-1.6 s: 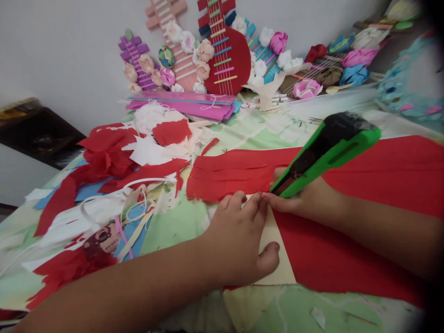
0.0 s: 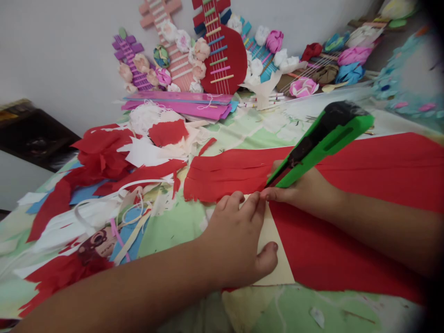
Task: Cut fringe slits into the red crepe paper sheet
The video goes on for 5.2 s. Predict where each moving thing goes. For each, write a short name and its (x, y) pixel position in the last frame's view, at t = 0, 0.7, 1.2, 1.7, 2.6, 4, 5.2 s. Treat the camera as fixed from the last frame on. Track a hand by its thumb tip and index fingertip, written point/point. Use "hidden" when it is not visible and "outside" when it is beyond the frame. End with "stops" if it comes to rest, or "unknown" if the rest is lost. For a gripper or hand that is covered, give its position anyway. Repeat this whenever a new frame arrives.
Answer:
green and black utility knife: (321, 144) (312, 147) (321, 153) (327, 148) (316, 144) (321, 151) (336, 138)
cream card template: (271, 239) (271, 239) (271, 239) (271, 239) (270, 239) (257, 244) (167, 210)
left hand: (274, 245)/(262, 200) (274, 244)/(261, 203) (273, 245)/(263, 207) (273, 245)/(263, 204) (271, 245)/(261, 203) (275, 249)/(251, 210) (187, 240)/(193, 229)
right hand: (259, 193)/(276, 189) (262, 202)/(282, 195) (260, 205)/(280, 200) (259, 201)/(279, 193) (264, 207)/(283, 198) (260, 209)/(281, 201) (276, 185)/(283, 187)

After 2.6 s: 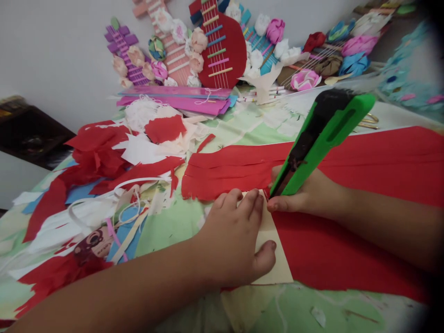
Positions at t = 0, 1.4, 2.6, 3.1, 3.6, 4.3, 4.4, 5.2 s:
green and black utility knife: (320, 139) (325, 146) (342, 132) (370, 162) (383, 167) (378, 160) (385, 170) (379, 157)
cream card template: (270, 237) (257, 242) (165, 208) (168, 225) stops
left hand: (272, 243)/(261, 200) (276, 248)/(251, 208) (185, 239)/(191, 228) (278, 263)/(277, 228) (273, 266)/(267, 231) (277, 269)/(264, 213) (275, 270)/(263, 214) (272, 267)/(258, 211)
right hand: (265, 204)/(284, 196) (260, 207)/(282, 199) (277, 182)/(284, 184) (289, 181)/(275, 170) (275, 204)/(288, 199) (276, 200)/(288, 199) (275, 204)/(287, 202) (268, 192)/(277, 190)

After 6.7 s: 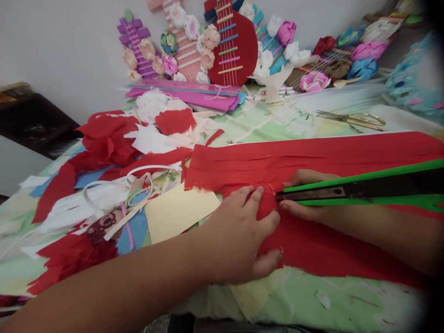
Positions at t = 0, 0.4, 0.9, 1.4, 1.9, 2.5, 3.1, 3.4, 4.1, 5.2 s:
green and black utility knife: (368, 190) (367, 167) (369, 176) (366, 180) (371, 169) (373, 167) (370, 177) (368, 176) (372, 160) (378, 167)
right hand: (278, 201)/(294, 199) (286, 200)/(297, 198) (282, 203)/(298, 201) (280, 203)/(292, 198) (286, 198)/(295, 192) (284, 206)/(299, 203) (283, 206)/(299, 202) (281, 205)/(294, 200) (288, 208)/(298, 203) (285, 209)/(304, 206)

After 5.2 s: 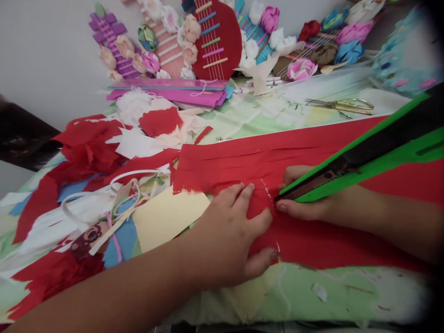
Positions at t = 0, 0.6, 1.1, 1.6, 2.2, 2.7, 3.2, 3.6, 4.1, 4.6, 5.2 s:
green and black utility knife: (366, 153) (365, 177) (361, 148) (363, 162) (360, 168) (360, 149) (359, 151) (357, 158) (362, 169) (367, 144) (363, 174)
right hand: (276, 204)/(295, 200) (275, 206)/(285, 195) (282, 209)/(292, 202) (279, 213)/(289, 203) (276, 211)/(285, 200) (283, 206)/(290, 199) (280, 211)/(294, 207) (279, 215)/(295, 209) (276, 213)/(283, 201) (286, 206)/(293, 197) (285, 224)/(296, 212)

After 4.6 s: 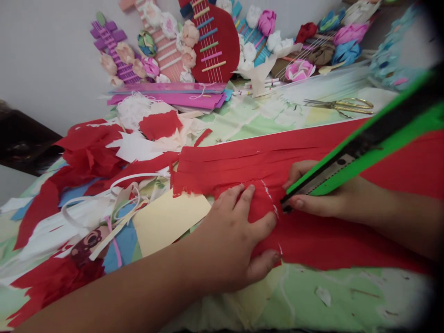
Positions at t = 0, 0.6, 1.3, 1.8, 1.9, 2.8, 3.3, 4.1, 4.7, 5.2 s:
green and black utility knife: (368, 143) (365, 174) (368, 172) (369, 143) (371, 139) (374, 141) (369, 166) (365, 149) (374, 163) (371, 148)
left hand: (276, 257)/(272, 214) (277, 257)/(272, 213) (276, 257)/(273, 216) (278, 258)/(279, 232) (278, 258)/(280, 234) (276, 258)/(277, 238) (276, 258)/(281, 236) (277, 258)/(278, 237) (275, 258)/(278, 235) (277, 257)/(277, 233)
right hand: (287, 208)/(294, 198) (286, 226)/(298, 214) (283, 224)/(297, 214) (286, 216)/(301, 209) (287, 214)/(302, 208) (291, 210)/(291, 202) (290, 219)/(293, 209) (284, 219)/(293, 211) (284, 222)/(291, 208) (298, 234)/(300, 215)

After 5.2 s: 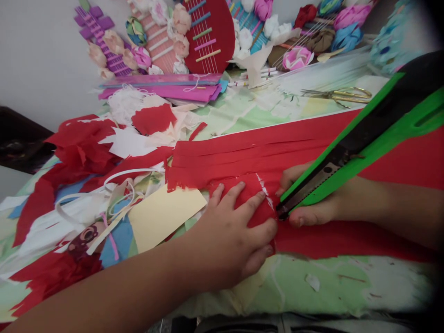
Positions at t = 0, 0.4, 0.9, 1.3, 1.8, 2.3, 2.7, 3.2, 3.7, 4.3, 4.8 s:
green and black utility knife: (364, 137) (366, 155) (366, 149) (365, 137) (353, 151) (351, 165) (357, 140) (359, 147) (360, 153) (363, 142) (360, 151)
right hand: (289, 224)/(293, 207) (283, 224)/(290, 211) (277, 216)/(285, 208) (288, 219)/(294, 204) (299, 239)/(294, 216) (283, 225)/(283, 213) (288, 217)/(292, 204) (285, 228)/(289, 217) (286, 231)/(292, 216) (297, 223)/(290, 201) (309, 256)/(302, 224)

